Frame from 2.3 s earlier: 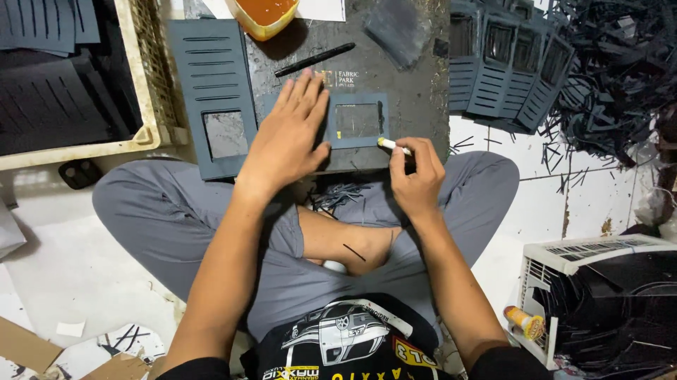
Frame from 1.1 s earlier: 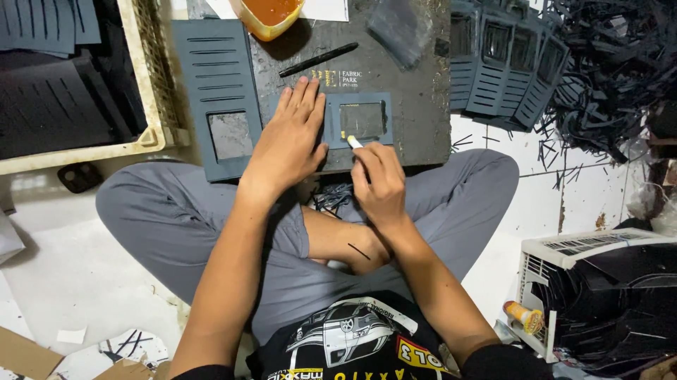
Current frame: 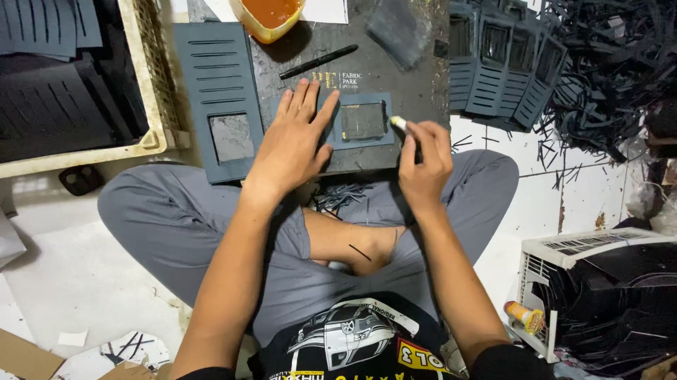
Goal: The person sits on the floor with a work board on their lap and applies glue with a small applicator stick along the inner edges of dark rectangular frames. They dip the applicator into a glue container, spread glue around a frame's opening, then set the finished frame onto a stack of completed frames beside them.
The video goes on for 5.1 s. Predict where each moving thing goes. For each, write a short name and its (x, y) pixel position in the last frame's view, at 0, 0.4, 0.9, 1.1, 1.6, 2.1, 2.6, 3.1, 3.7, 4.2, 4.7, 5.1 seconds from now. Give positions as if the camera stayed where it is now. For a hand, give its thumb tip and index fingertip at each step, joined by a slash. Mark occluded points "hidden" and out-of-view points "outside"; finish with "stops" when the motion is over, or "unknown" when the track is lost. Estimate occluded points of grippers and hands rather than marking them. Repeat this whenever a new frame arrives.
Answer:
small white glue applicator stick: (403, 126) (394, 106) (413, 136) (402, 141) (376, 75) outside outside (420, 31) (374, 114) (362, 107) (381, 104) (387, 104)
right hand: (410, 135)/(407, 125) (402, 113)/(395, 107) (422, 136)/(415, 134) (404, 143)/(405, 135) (387, 80)/(385, 67) outside outside/(342, 6) (447, 31)/(437, 16) (380, 119)/(383, 110) (369, 109)/(370, 106) (386, 110)/(384, 104) (389, 114)/(388, 107)

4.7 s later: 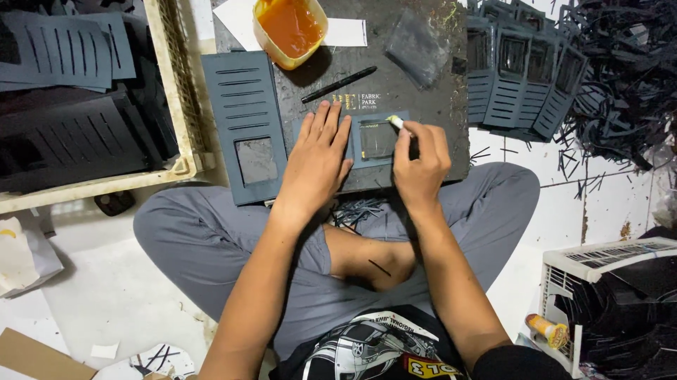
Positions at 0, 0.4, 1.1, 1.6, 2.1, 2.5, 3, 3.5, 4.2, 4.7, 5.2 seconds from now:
small white glue applicator stick: (400, 125) (405, 123) (403, 124) (397, 126) (411, 121) (395, 122) (413, 126) (449, 137) (292, 16) (327, 35) (376, 73)
right hand: (404, 130)/(403, 125) (408, 132)/(406, 126) (406, 135)/(402, 128) (399, 136)/(396, 130) (421, 131)/(415, 124) (403, 129)/(400, 124) (421, 132)/(415, 125) (462, 135)/(458, 129) (300, 20)/outside (338, 21)/(344, 25) (392, 59)/(385, 71)

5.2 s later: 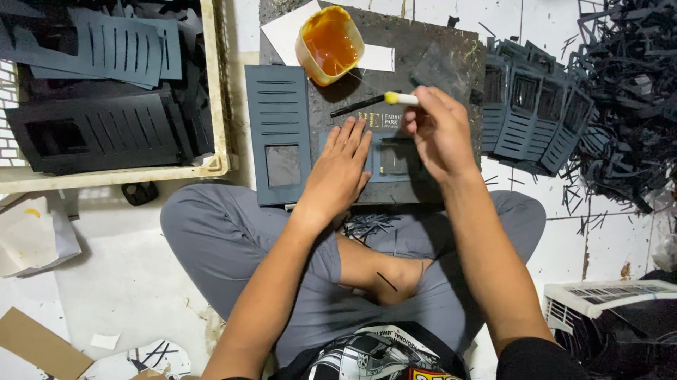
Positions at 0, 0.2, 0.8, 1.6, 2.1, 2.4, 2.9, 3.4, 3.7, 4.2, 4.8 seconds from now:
small white glue applicator stick: (405, 99) (430, 102) (416, 119) (389, 147) (390, 167) (390, 182) (397, 177) (391, 185) (388, 168) (396, 182) (389, 185)
right hand: (421, 88)/(414, 98) (445, 98)/(431, 103) (429, 124)/(428, 118) (393, 146)/(401, 152) (393, 163)/(398, 172) (390, 180)/(399, 184) (399, 182)/(403, 176) (393, 188)/(393, 182) (393, 175)/(392, 169) (401, 188)/(401, 184) (391, 192)/(391, 187)

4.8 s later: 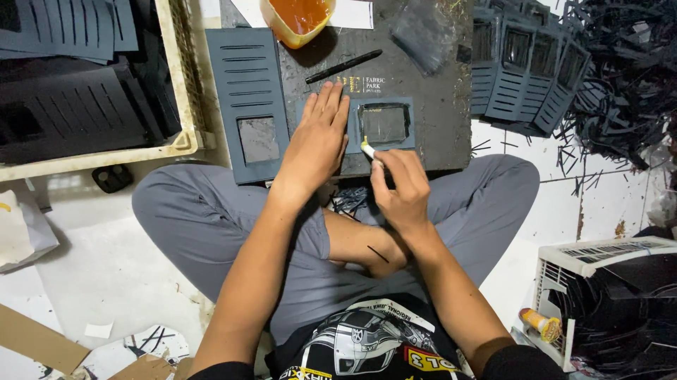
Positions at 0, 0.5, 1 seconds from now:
small white glue applicator stick: (371, 153) (370, 110) (402, 105)
right hand: (374, 160)/(373, 154) (375, 118)/(373, 109) (405, 112)/(406, 104)

